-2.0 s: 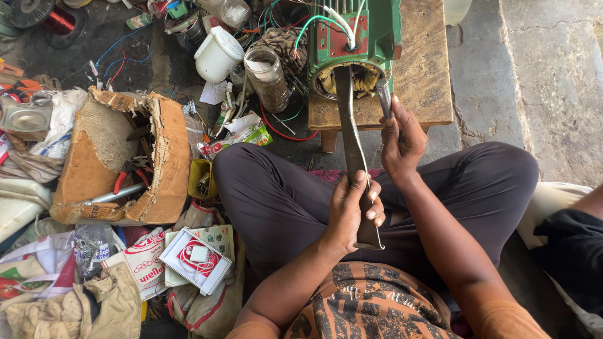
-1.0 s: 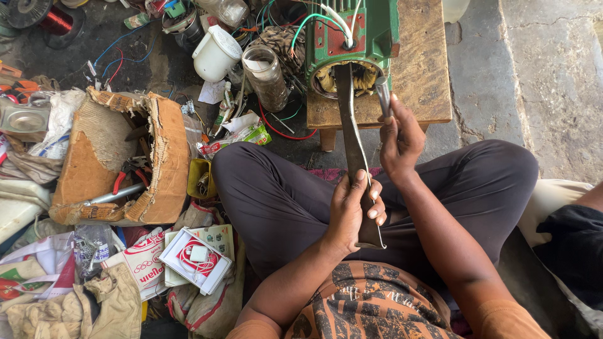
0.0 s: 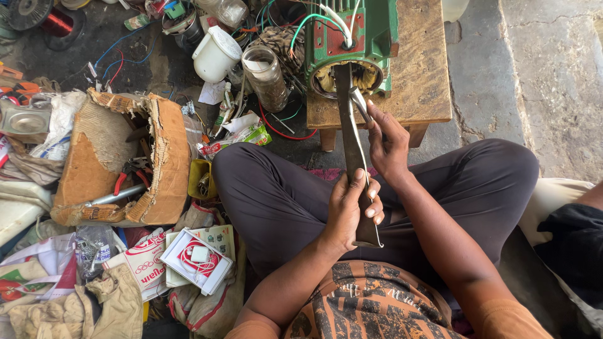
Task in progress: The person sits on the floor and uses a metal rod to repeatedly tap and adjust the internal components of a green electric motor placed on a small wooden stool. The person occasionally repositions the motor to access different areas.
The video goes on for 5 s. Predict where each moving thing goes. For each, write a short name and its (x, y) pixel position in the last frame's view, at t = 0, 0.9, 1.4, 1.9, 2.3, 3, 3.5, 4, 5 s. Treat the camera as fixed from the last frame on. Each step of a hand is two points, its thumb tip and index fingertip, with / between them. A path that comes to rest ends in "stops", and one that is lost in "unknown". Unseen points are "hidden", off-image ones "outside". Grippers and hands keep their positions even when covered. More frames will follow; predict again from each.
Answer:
short round steel rod: (364, 110) (375, 107) (360, 110) (376, 103) (361, 109) (370, 106) (374, 104) (375, 103) (388, 95)
right hand: (371, 122)/(370, 101) (378, 119)/(381, 100) (370, 123)/(367, 101) (383, 115)/(383, 95) (370, 121)/(367, 101) (375, 120)/(371, 105) (380, 117)/(383, 97) (381, 117)/(385, 96) (395, 109)/(397, 93)

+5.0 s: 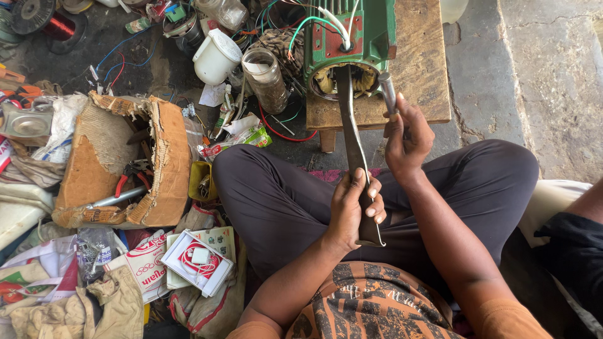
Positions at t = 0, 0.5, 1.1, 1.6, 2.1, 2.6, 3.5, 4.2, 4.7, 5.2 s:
short round steel rod: (389, 98) (386, 102) (369, 106) (364, 106) (364, 109) (363, 109) (364, 115) (378, 114) (371, 116) (364, 118)
right hand: (396, 112)/(399, 96) (391, 117)/(398, 102) (380, 118)/(377, 98) (379, 121)/(370, 101) (376, 119)/(370, 100) (374, 122)/(371, 102) (374, 132)/(372, 110) (383, 129)/(387, 108) (379, 131)/(378, 110) (376, 133)/(373, 113)

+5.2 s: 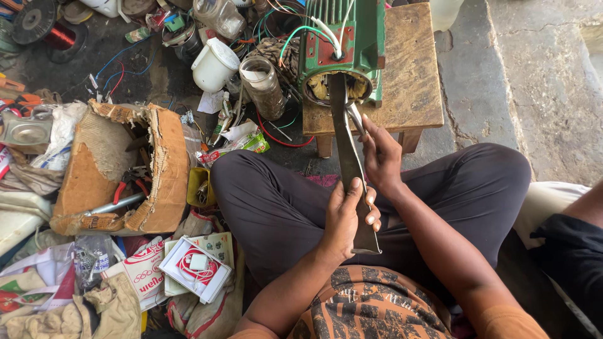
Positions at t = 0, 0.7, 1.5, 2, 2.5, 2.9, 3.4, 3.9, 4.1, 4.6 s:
left hand: (356, 178)/(361, 187) (359, 179)/(364, 188) (351, 175)/(360, 184) (353, 174)/(360, 185) (343, 173)/(355, 181) stops

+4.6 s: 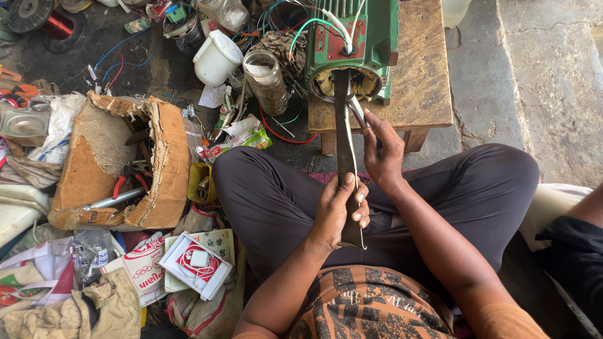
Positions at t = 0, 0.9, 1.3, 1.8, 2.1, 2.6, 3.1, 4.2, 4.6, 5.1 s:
long flat metal bar: (345, 158) (345, 159) (346, 160) (347, 159) (346, 161) (349, 163) (351, 163) (359, 163) (350, 158) (345, 157)
short round steel rod: (360, 116) (365, 115) (375, 114) (361, 115) (382, 110) (376, 117) (367, 118) (371, 116) (362, 114) (365, 112)
left hand: (347, 175)/(357, 185) (347, 174)/(356, 186) (349, 173)/(357, 185) (352, 174)/(357, 186) (350, 177)/(357, 189) (353, 181)/(360, 190) (355, 182)/(362, 191) (365, 181)/(372, 189) (356, 173)/(362, 183) (349, 170)/(356, 183)
right hand: (367, 130)/(368, 111) (372, 127)/(372, 111) (381, 127)/(382, 115) (369, 133)/(369, 112) (383, 127)/(390, 106) (380, 131)/(384, 110) (376, 131)/(375, 113) (374, 131)/(377, 111) (368, 128)/(369, 108) (369, 126)/(371, 108)

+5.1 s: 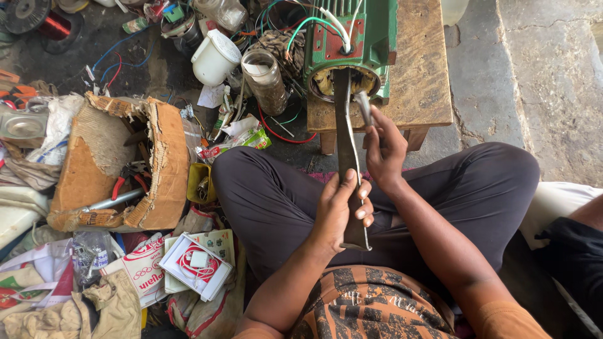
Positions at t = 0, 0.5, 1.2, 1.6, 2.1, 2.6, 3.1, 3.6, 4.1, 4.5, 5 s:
short round steel rod: (367, 112) (368, 112) (361, 109) (360, 110) (360, 109) (361, 110) (402, 106) (374, 108) (386, 105) stops
right hand: (370, 126)/(373, 108) (374, 126)/(375, 108) (368, 125)/(369, 110) (368, 125)/(369, 109) (366, 125)/(369, 110) (368, 125)/(369, 110) (400, 120)/(406, 107) (381, 120)/(383, 106) (388, 120)/(389, 108) (392, 122)/(397, 107) (390, 121)/(394, 106)

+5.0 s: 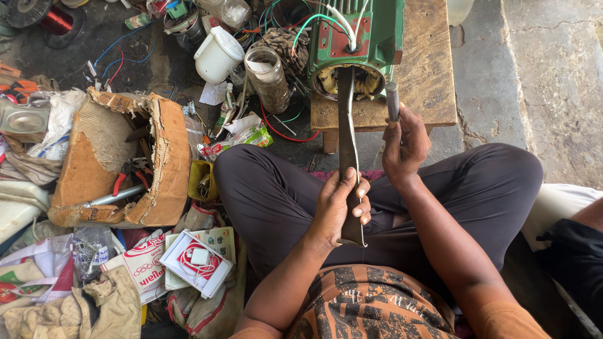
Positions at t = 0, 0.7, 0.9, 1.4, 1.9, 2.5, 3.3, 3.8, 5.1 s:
short round steel rod: (393, 105) (397, 106) (399, 105) (396, 105) (395, 105) (395, 105) (366, 109) (387, 105) (373, 103)
right hand: (394, 121)/(399, 106) (397, 122)/(404, 108) (398, 122)/(405, 108) (396, 122)/(403, 107) (397, 121)/(402, 108) (389, 121)/(393, 109) (378, 126)/(375, 111) (394, 120)/(396, 105) (388, 122)/(385, 103)

